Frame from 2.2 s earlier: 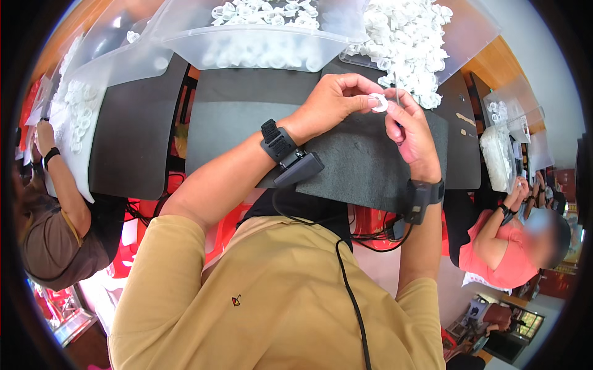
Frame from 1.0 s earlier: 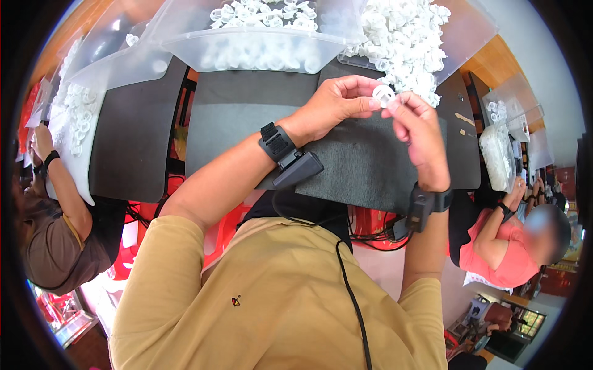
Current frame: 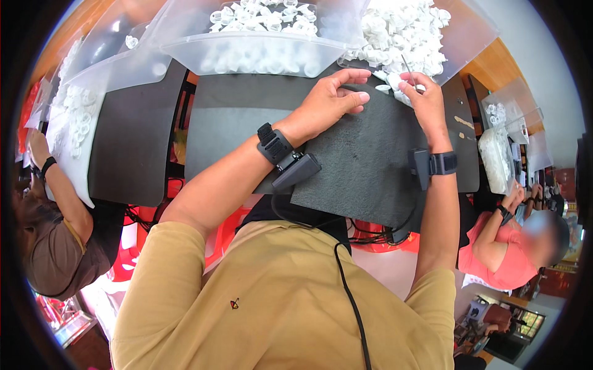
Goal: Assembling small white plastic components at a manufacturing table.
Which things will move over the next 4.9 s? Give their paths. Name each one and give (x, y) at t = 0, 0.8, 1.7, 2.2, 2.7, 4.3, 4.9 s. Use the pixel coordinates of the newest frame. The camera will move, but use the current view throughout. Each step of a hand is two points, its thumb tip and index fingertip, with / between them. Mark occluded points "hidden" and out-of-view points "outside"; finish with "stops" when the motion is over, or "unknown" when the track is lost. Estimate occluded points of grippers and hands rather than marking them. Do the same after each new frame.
white plastic cap: (396, 82) (397, 113) (385, 101) (387, 101) (387, 105) hidden (381, 97)
thin metal trimming tool: (408, 68) hidden (410, 94) (415, 97) (415, 94) (391, 117) (392, 117)
left hand: (368, 97)/(368, 77) (375, 115)/(384, 97) (376, 101)/(381, 93) (380, 106)/(384, 96) (383, 115)/(385, 97) unknown
right hand: (401, 86)/(400, 80) (406, 114)/(394, 112) (393, 109)/(390, 99) (400, 104)/(395, 96) (399, 105)/(395, 100) (396, 132)/(393, 115) (397, 131)/(393, 115)

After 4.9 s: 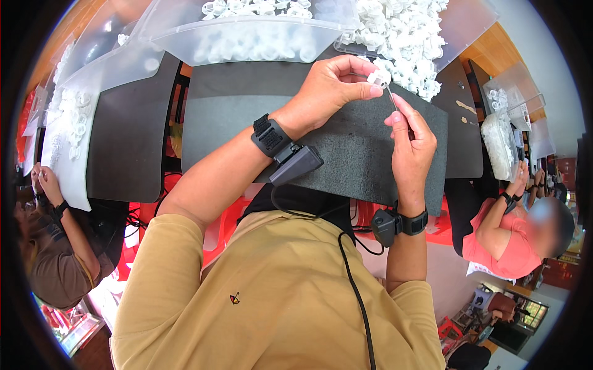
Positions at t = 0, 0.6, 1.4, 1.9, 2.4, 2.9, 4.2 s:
thin metal trimming tool: (392, 99) (397, 97) (407, 95) (394, 86) (393, 87) (388, 89) (388, 92)
right hand: (397, 114)/(393, 96) (404, 114)/(398, 96) (416, 111)/(407, 94) (417, 114)/(400, 86) (415, 116)/(400, 88) (418, 114)/(400, 93) (416, 105)/(398, 88)

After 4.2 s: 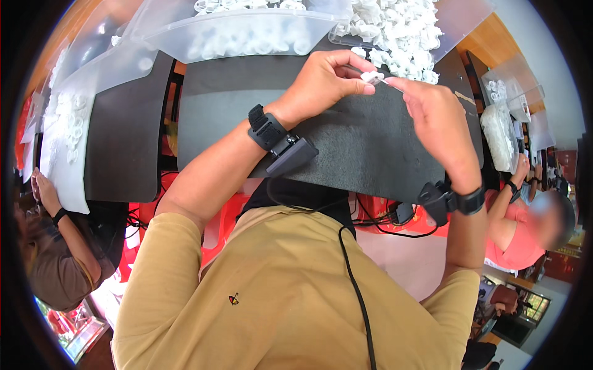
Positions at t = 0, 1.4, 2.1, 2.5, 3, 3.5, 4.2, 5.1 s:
white plastic cap: (372, 78) (366, 74) (370, 63) (367, 61) (371, 61) stops
left hand: (368, 90)/(370, 73) (365, 86)/(368, 71) (367, 73)/(370, 54) (365, 70)/(366, 53) (366, 70)/(367, 53) (367, 74)/(368, 56) stops
right hand: (414, 95)/(395, 79) (408, 93)/(390, 78) (393, 100)/(385, 79) (387, 97)/(380, 77) (397, 104)/(389, 81) (391, 99)/(384, 80) (405, 102)/(394, 80) (405, 101)/(394, 79)

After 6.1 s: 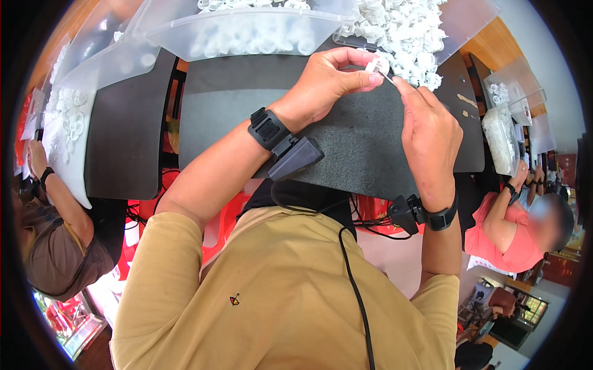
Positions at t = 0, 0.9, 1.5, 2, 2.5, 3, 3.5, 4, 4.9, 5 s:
white plastic cap: (377, 67) (377, 72) stops
thin metal trimming tool: (388, 79) (386, 84) (398, 75) (397, 80) (395, 82) (407, 84) (400, 89) (391, 90) stops
left hand: (376, 77)/(376, 60) (376, 81)/(377, 65) (377, 79)/(379, 65) (377, 80)/(380, 66) (380, 83)/(382, 69) (377, 83)/(380, 69) (379, 86)/(381, 69) (379, 91)/(380, 73) (378, 85)/(381, 65) (379, 86)/(381, 65)
right hand: (412, 101)/(400, 83) (406, 103)/(393, 83) (426, 100)/(412, 76) (424, 103)/(409, 84) (422, 103)/(408, 85) (431, 106)/(421, 89) (416, 115)/(408, 95) (406, 113)/(399, 93) stops

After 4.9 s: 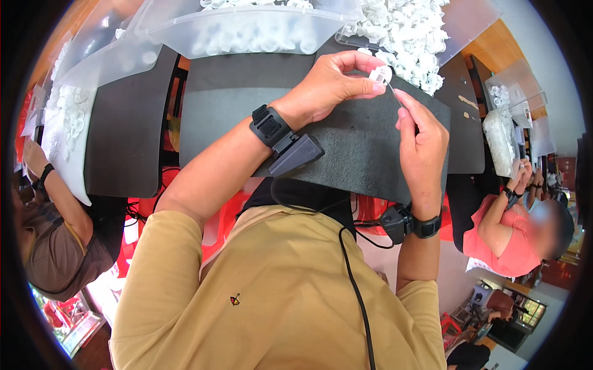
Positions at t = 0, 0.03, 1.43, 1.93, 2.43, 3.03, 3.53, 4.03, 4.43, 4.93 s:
white plastic cap: (381, 76) (381, 76) (383, 77) (390, 85) hidden hidden hidden hidden hidden hidden
white plastic cap: hidden hidden hidden hidden hidden (380, 48) (377, 80) (384, 76) (376, 67) (378, 73)
thin metal trimming tool: (393, 91) (393, 91) (401, 85) (413, 78) hidden hidden (405, 76) (411, 76) (407, 70) (394, 88)
left hand: (379, 86)/(381, 66) (379, 87)/(382, 66) (380, 84)/(384, 66) (384, 86)/(389, 71) (384, 103)/(390, 93) (372, 100)/(378, 87) (376, 81)/(378, 70) (381, 83)/(384, 68) (376, 78)/(378, 62) (375, 79)/(377, 66)
right hand: (404, 111)/(399, 95) (404, 112)/(399, 95) (410, 113)/(407, 91) (401, 91)/(397, 79) outside (379, 48)/(380, 44) (391, 83)/(386, 72) (389, 85)/(389, 81) (405, 87)/(396, 79) (401, 107)/(396, 82)

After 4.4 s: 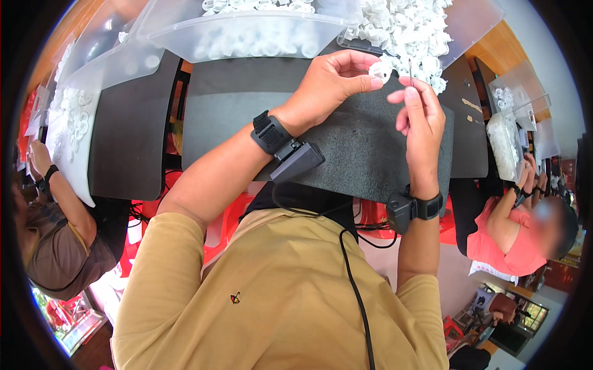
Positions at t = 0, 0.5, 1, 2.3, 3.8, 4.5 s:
white plastic cap: (380, 71) (382, 77) (383, 79) (381, 75) (381, 88) (378, 83)
thin metal trimming tool: (410, 74) (398, 92) (394, 87) (396, 83) (388, 101) (405, 85)
left hand: (380, 82)/(382, 66) (378, 83)/(381, 70) (380, 86)/(382, 72) (379, 83)/(381, 67) (380, 94)/(382, 80) (377, 92)/(381, 75)
right hand: (409, 91)/(400, 83) (405, 111)/(400, 86) (409, 113)/(401, 88) (416, 109)/(403, 85) (402, 117)/(394, 102) (395, 93)/(391, 85)

